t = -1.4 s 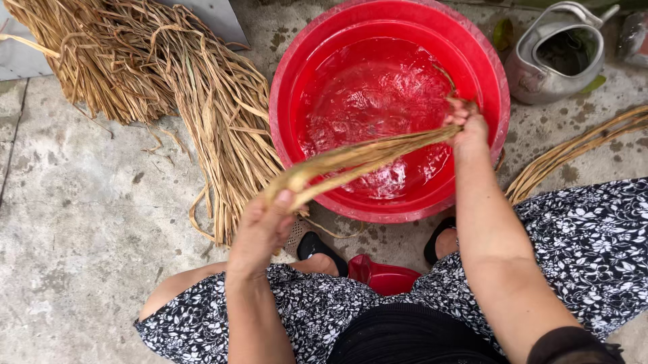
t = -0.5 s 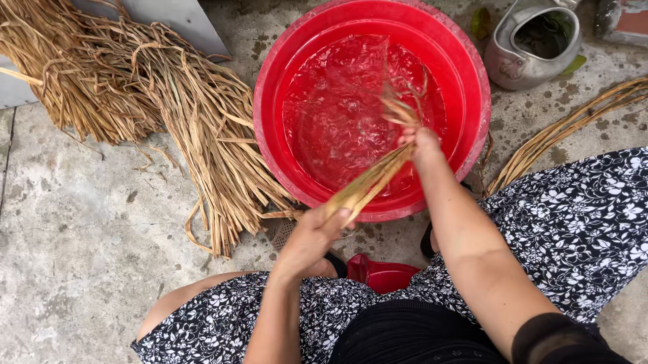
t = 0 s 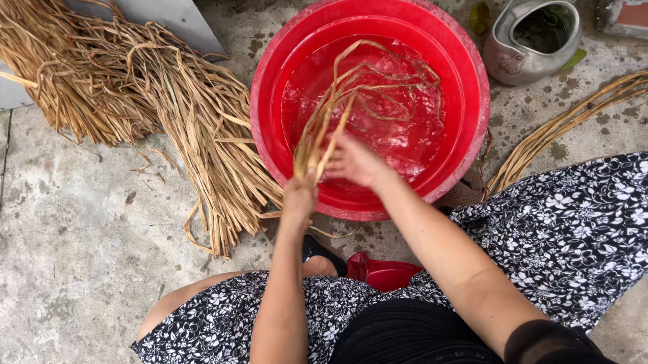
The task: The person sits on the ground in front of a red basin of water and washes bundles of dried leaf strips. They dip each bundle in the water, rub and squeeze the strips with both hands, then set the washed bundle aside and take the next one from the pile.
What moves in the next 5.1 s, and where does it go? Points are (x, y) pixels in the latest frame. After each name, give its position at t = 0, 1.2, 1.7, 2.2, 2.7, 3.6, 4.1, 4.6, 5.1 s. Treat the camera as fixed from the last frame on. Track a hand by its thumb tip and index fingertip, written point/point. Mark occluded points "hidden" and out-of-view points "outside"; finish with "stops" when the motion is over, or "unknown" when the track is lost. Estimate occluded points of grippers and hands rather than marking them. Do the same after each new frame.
bundle of dried leaf strips: (339, 99) (359, 130) (300, 129) (330, 126) (329, 162) (363, 109) (337, 88) (338, 95) (330, 96)
left hand: (314, 177)/(318, 184) (369, 206)/(372, 226) (200, 203)/(217, 204) (354, 199)/(353, 205) (240, 224)/(257, 212) (336, 164)/(343, 171) (348, 173)/(343, 175) (384, 177)/(387, 176) (367, 168)/(368, 177)
right hand: (336, 129)/(325, 135) (358, 137)/(359, 126) (444, 94)/(424, 102) (329, 156)/(324, 154) (452, 95)/(435, 94) (396, 87)/(377, 95) (348, 158)/(356, 153) (353, 160)/(357, 156) (357, 154)/(360, 156)

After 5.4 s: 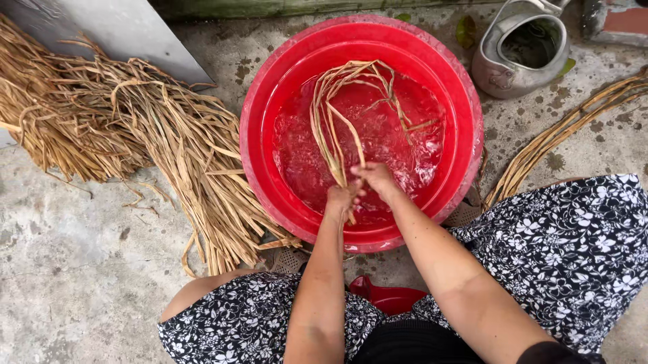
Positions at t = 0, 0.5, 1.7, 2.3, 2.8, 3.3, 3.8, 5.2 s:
bundle of dried leaf strips: (326, 109) (347, 118) (328, 115) (334, 122) (331, 122) (343, 128) (334, 119) (339, 120)
left hand: (362, 178)/(362, 187) (365, 193)/(372, 191) (335, 178)/(333, 174) (345, 191)/(345, 186) (325, 192)/(334, 193) (355, 197)/(358, 199) (326, 186)/(335, 195) (337, 190)/(337, 189)
right hand: (351, 163)/(350, 166) (398, 125)/(385, 135) (337, 164)/(336, 165) (354, 144)/(346, 150) (329, 166)/(331, 174) (382, 123)/(371, 139) (336, 168)/(333, 177) (341, 163)/(339, 165)

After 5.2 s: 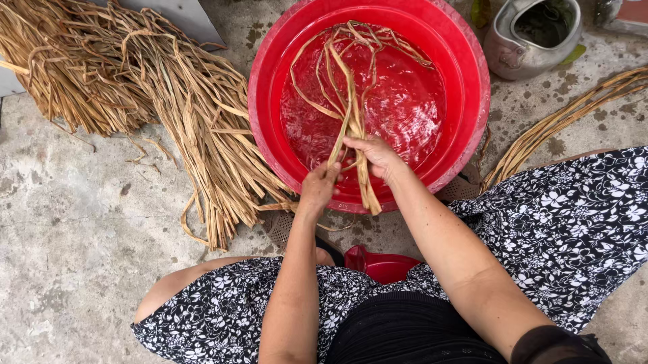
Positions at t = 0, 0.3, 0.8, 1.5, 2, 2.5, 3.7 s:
bundle of dried leaf strips: (346, 96) (346, 94) (337, 103) (323, 98) (338, 100) (361, 118) (367, 93)
left hand: (338, 167)/(338, 166) (315, 149)/(313, 137) (339, 161)/(349, 164) (325, 153)/(334, 149) (353, 179)/(345, 175) (287, 173)/(297, 166) (345, 183)/(344, 186)
right hand: (344, 139)/(342, 142) (338, 135)/(337, 141) (337, 137)/(338, 157) (337, 148)/(333, 158) (335, 150)/(332, 153) (457, 59)/(436, 61) (365, 152)/(367, 153)

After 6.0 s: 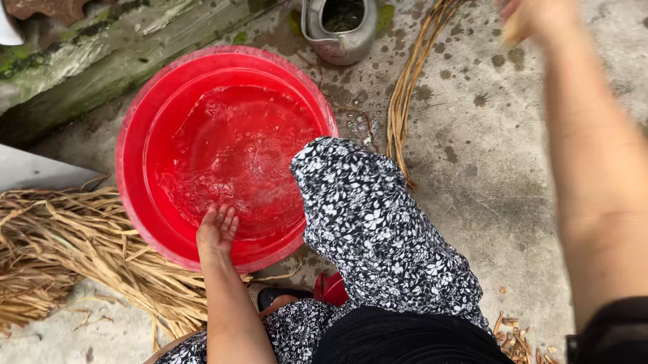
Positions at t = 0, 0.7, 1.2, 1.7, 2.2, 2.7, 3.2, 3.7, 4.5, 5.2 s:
bundle of dried leaf strips: (513, 28) (440, 54) (413, 82) stops
bundle of dried leaf strips: hidden hidden hidden (167, 246) (151, 248) (197, 208) (211, 195) (233, 53) (258, 145) (256, 137)
left hand: (210, 206)/(214, 198) (185, 217)/(181, 208) (168, 275)/(160, 280) (214, 263)/(187, 284) (185, 261)/(178, 272) (227, 196)/(228, 193) (236, 176)/(232, 177) (20, 229)/outside (302, 184)/(301, 190) (294, 173)/(305, 179)
right hand: outside (403, 122)/(404, 121) (284, 42)/(266, 32) (356, 89)/(338, 75) (343, 94)/(324, 79) (296, 141)/(283, 131) (295, 203)/(264, 175) (311, 81)/(305, 73) (304, 179)/(312, 179) (298, 165)/(296, 171)

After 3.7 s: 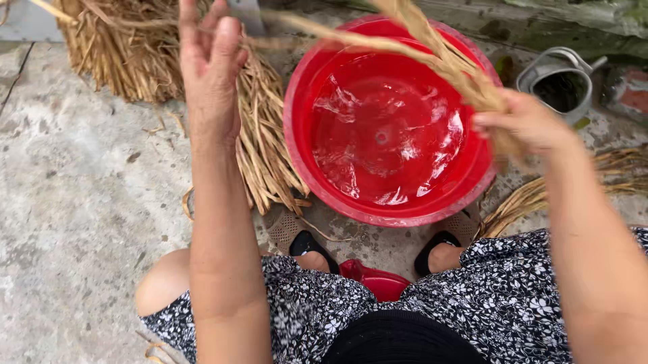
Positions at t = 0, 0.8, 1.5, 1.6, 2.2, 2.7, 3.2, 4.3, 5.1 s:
bundle of dried leaf strips: (430, 45) (360, 124) (365, 117) (365, 110) (340, 107) (334, 113) (382, 120) (351, 126) (386, 151)
left hand: (224, 30)/outside (366, 181)/(358, 184) (370, 168)/(368, 179) (366, 158)/(378, 169) (350, 149)/(370, 164) (348, 155)/(358, 158) (373, 187)/(362, 184) (347, 149)/(360, 153) (380, 163)/(380, 178)
right hand: (474, 117)/(470, 107) (373, 179)/(377, 185) (381, 166)/(372, 168) (366, 164)/(364, 162) (345, 165)/(347, 154) (349, 171)/(346, 161) (385, 154)/(393, 155) (355, 164)/(355, 162) (391, 165)/(389, 163)

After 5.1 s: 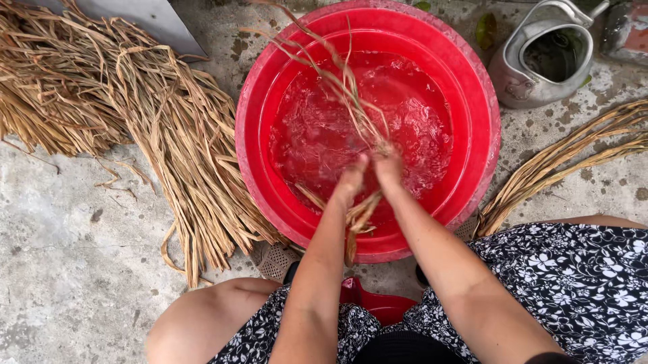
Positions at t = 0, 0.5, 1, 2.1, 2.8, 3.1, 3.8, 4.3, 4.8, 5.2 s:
bundle of dried leaf strips: (370, 131) (346, 124) (362, 130) (355, 161) (381, 199) (348, 126) (338, 115) (333, 95) (325, 109) (333, 103)
left hand: (365, 149)/(368, 161) (349, 133)/(371, 145) (370, 158)/(367, 155) (352, 144)/(359, 143) (423, 135)/(424, 144) (285, 62)/(257, 55) (323, 149)/(329, 156) (330, 153)/(333, 149) (332, 140)/(347, 149) (326, 128)/(347, 130)
right hand: (377, 148)/(375, 145) (352, 144)/(343, 138) (385, 133)/(384, 137) (355, 141)/(354, 137) (454, 62)/(435, 74) (419, 81)/(406, 86) (395, 134)/(393, 139) (378, 147)/(380, 147) (333, 153)/(327, 153) (330, 149)/(326, 141)

